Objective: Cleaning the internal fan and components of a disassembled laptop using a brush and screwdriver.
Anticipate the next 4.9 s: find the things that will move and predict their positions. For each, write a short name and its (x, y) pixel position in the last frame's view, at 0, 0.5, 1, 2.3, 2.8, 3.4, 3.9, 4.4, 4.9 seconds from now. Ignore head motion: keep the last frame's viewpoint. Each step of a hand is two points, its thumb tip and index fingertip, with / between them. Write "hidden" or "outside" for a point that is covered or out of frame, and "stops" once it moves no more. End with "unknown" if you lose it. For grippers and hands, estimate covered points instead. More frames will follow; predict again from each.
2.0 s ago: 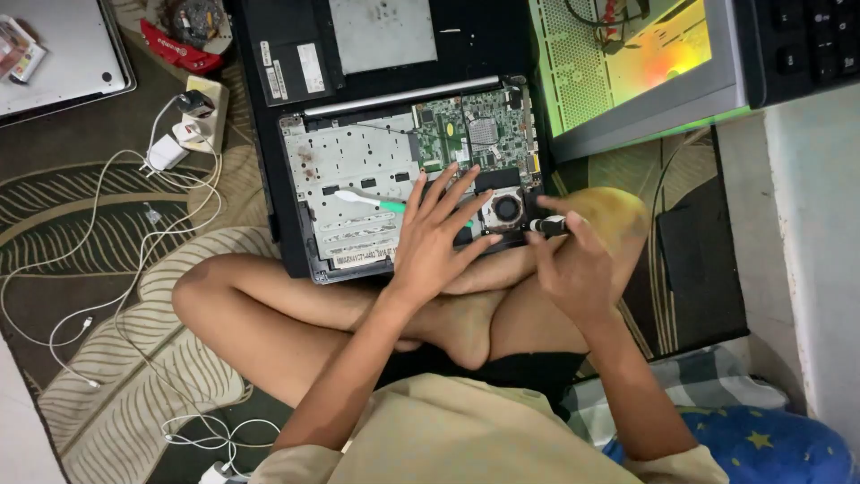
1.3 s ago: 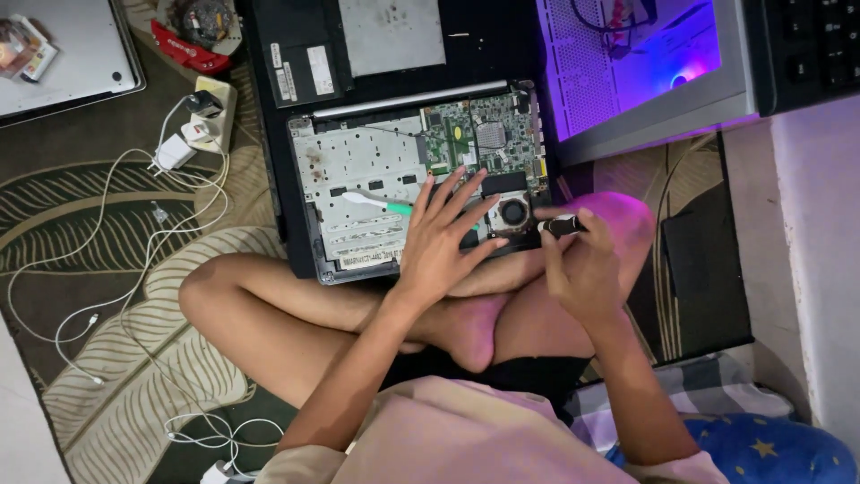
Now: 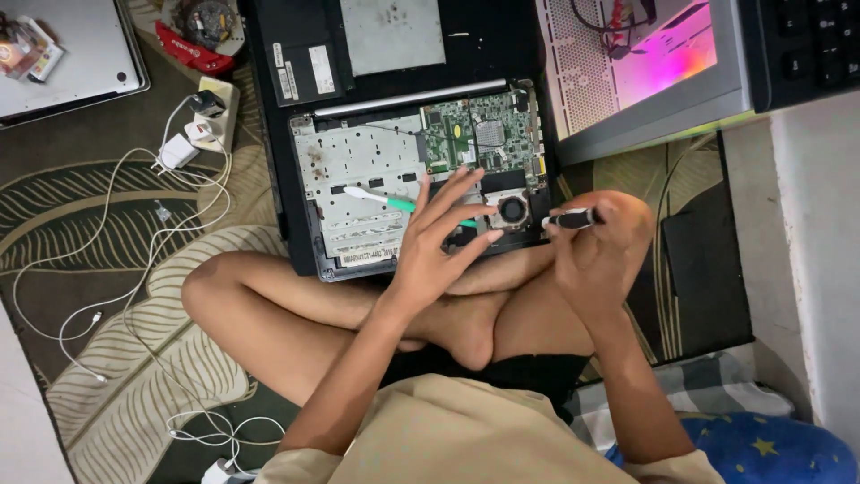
black and white screwdriver: (572, 219) (615, 230) (618, 260) (537, 218) (510, 237) (505, 237) (506, 233) (501, 236) (498, 233)
left hand: (498, 228)/(499, 208) (531, 251)/(531, 240) (481, 57)/(486, 43) (356, 201)/(342, 171) stops
right hand: (556, 230)/(605, 209) (585, 232)/(702, 210) (600, 268)/(661, 244) (512, 232)/(566, 205) (485, 242)/(513, 225) (489, 240)/(523, 226) (485, 241)/(526, 220) (481, 245)/(522, 219) (486, 239)/(520, 215)

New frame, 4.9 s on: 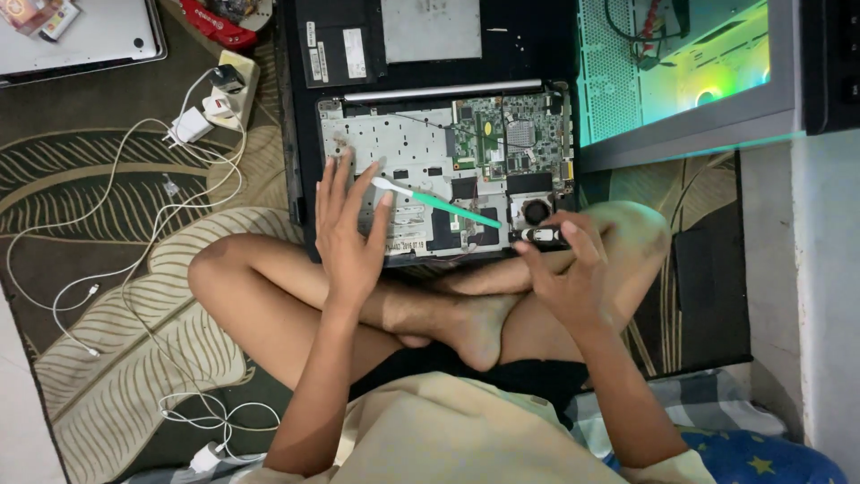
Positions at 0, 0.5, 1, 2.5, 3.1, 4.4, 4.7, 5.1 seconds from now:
black and white screwdriver: (540, 235) (549, 233) (546, 234) (654, 245) (631, 256) (618, 218) (506, 178) (473, 166)
green and white toothbrush: (437, 203) (437, 203) (437, 203) (437, 203) (437, 203) (437, 203) (437, 203) (435, 184)
laptop cooling fan: (533, 211) (533, 211) (533, 211) (533, 211) (533, 211) (492, 213) (413, 283) (389, 263)
left hand: (391, 193)/(378, 162) (389, 192)/(378, 163) (388, 193)/(376, 165) (517, 205)/(524, 195) (530, 35)/(536, 26) (517, 221)/(517, 201) (410, 268)/(417, 259) (355, 259)/(395, 227)
right hand: (524, 240)/(567, 220) (535, 249)/(561, 220) (523, 242)/(568, 215) (628, 258)/(703, 223) (607, 263)/(666, 243) (594, 241)/(621, 232) (512, 194)/(513, 162) (454, 203)/(463, 182)

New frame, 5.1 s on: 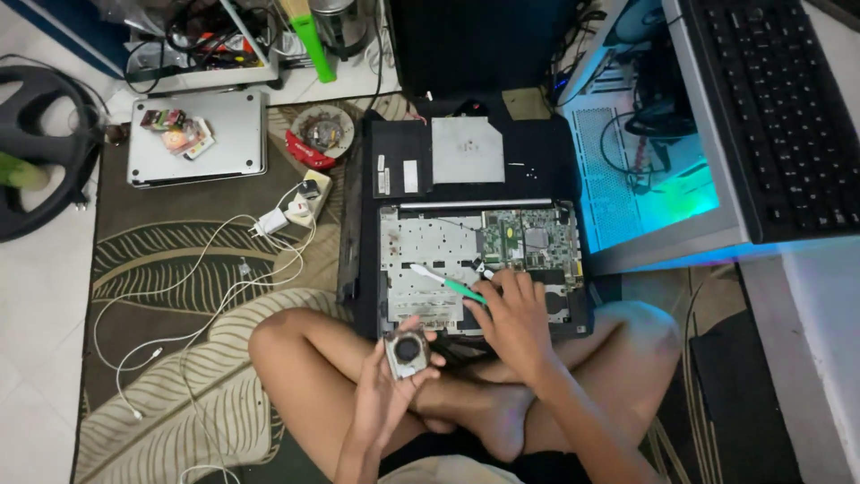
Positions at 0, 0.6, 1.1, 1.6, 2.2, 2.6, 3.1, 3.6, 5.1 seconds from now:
green and white toothbrush: (454, 285) (490, 317) (507, 330) (486, 346) (509, 339) (486, 360) (502, 352) (538, 337) (490, 358)
laptop cooling fan: (407, 352) (442, 298) (451, 309) (451, 309) (446, 311) (448, 312) (444, 301) (475, 300) (468, 304)
left hand: (382, 340)/(418, 317) (408, 276)/(461, 266) (418, 286)/(469, 279) (416, 286)/(467, 281) (413, 289)/(463, 281) (415, 287)/(467, 279) (411, 280)/(458, 266) (472, 292)/(474, 266) (405, 296)/(460, 277)
right hand: (469, 301)/(478, 284) (509, 349)/(490, 311) (532, 368)/(509, 322) (516, 380)/(498, 363) (516, 361)/(509, 329) (503, 378)/(483, 345) (513, 370)/(500, 340) (536, 356)/(530, 318) (499, 373)/(474, 346)

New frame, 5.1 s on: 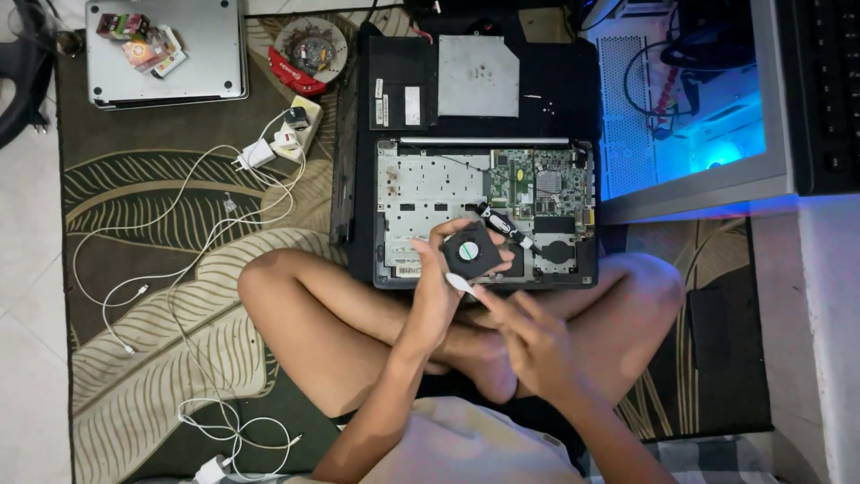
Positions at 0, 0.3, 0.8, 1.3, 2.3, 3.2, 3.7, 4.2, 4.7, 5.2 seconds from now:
green and white toothbrush: (492, 308) (518, 284) (524, 286) (527, 289) (525, 280) (514, 289) (519, 290) (523, 288) (489, 310) (504, 307)
laptop cooling fan: (470, 251) (472, 257) (453, 250) (463, 267) (471, 261) (462, 255) (470, 256) (458, 254) (454, 254) (452, 245)
left hand: (404, 241)/(463, 222) (408, 246)/(468, 236) (435, 232)/(450, 234) (462, 240)/(482, 232) (463, 253)/(464, 237) (454, 243)/(453, 227) (463, 245)/(463, 229) (434, 234)/(474, 225) (425, 229)/(489, 209) (422, 224)/(475, 216)
right hand: (500, 322)/(476, 295) (527, 297)/(504, 267) (528, 294)/(518, 269) (519, 290)/(509, 270) (528, 292)/(521, 254) (515, 302)/(506, 263) (521, 300)/(513, 260) (517, 294)/(509, 262) (485, 321)/(483, 301) (509, 324)/(504, 296)

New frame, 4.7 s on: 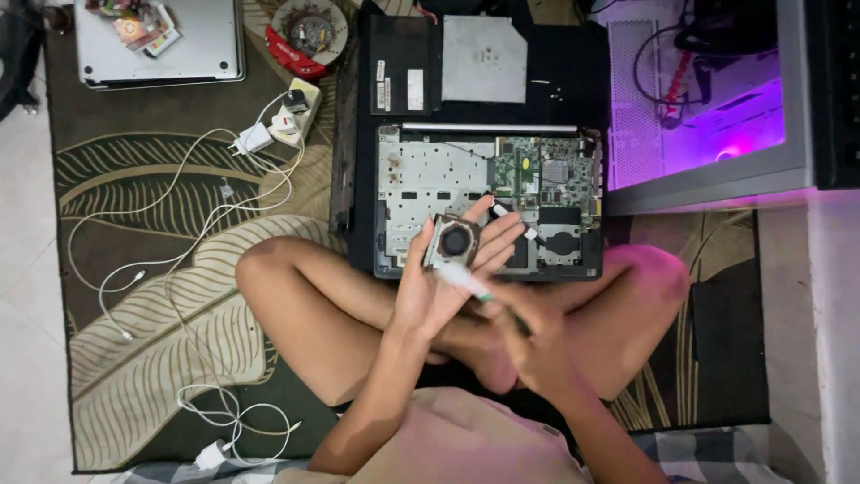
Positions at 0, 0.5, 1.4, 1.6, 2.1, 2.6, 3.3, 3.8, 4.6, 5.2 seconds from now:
green and white toothbrush: (488, 298) (504, 296) (488, 298) (509, 273) (504, 279) (520, 276) (582, 309) (568, 297) (439, 220) (435, 226)
laptop cooling fan: (454, 242) (453, 233) (465, 246) (468, 250) (464, 242) (471, 242) (392, 53) (392, 67) stops
left hand: (423, 216)/(489, 195) (421, 211)/(475, 203) (446, 229)/(491, 209) (452, 231)/(495, 209) (440, 218)/(490, 203) (450, 215)/(499, 202) (405, 74)/(398, 21) (478, 224)/(484, 207) (403, 282)/(409, 271) (395, 277)/(364, 229)
right hand: (484, 310)/(482, 290) (508, 313)/(504, 285) (493, 310)/(485, 289) (513, 287)/(507, 259) (505, 289)/(504, 263) (519, 284)/(519, 254) (579, 321)/(581, 306) (567, 312)/(563, 285) (438, 228)/(439, 211) (598, 245)/(602, 206)

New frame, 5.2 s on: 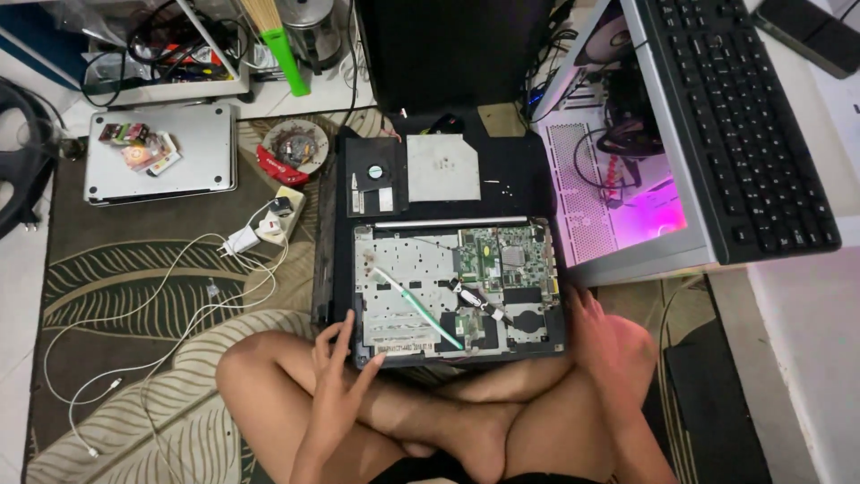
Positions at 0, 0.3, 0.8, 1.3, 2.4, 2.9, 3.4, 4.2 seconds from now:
black LED computer mouse: (446, 125) (446, 125) (446, 125) (446, 125) (446, 125) (439, 123) (435, 131) (434, 139)
right hand: (570, 320)/(567, 285) (568, 293)/(567, 295) (564, 300)/(568, 307) (568, 297)/(569, 310) (484, 108)/(473, 94) (446, 139)/(420, 112) (448, 139)/(426, 127) (451, 143)/(425, 131)

